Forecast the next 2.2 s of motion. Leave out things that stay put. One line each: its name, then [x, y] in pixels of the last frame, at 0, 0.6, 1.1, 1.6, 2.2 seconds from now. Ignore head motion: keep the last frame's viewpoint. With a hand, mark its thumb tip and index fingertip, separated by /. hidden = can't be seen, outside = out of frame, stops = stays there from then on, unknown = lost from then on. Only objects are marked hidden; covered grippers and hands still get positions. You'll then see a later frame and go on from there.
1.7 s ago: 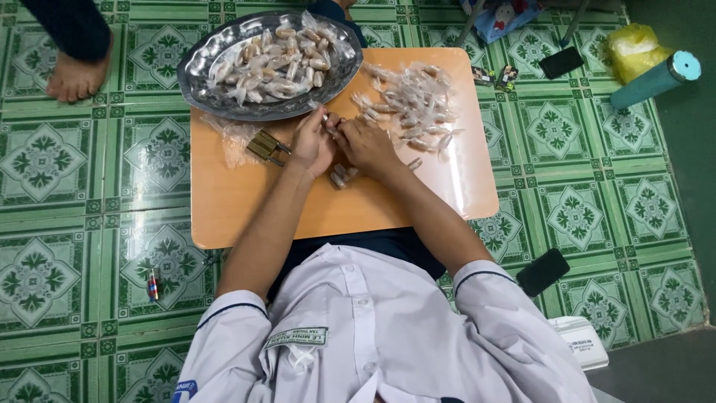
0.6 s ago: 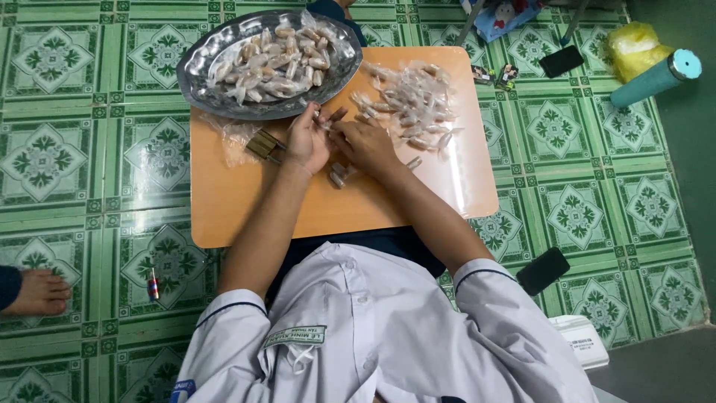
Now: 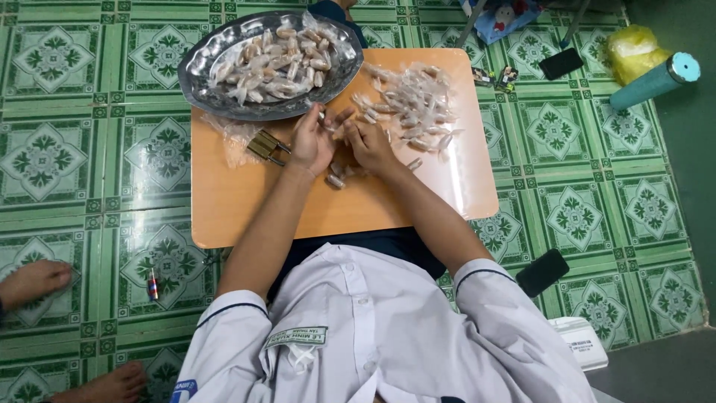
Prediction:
right hand: [346, 122]/[346, 139] [336, 131]/[339, 133] [348, 119]/[352, 144] [354, 115]/[361, 140] [332, 146]/[339, 127]

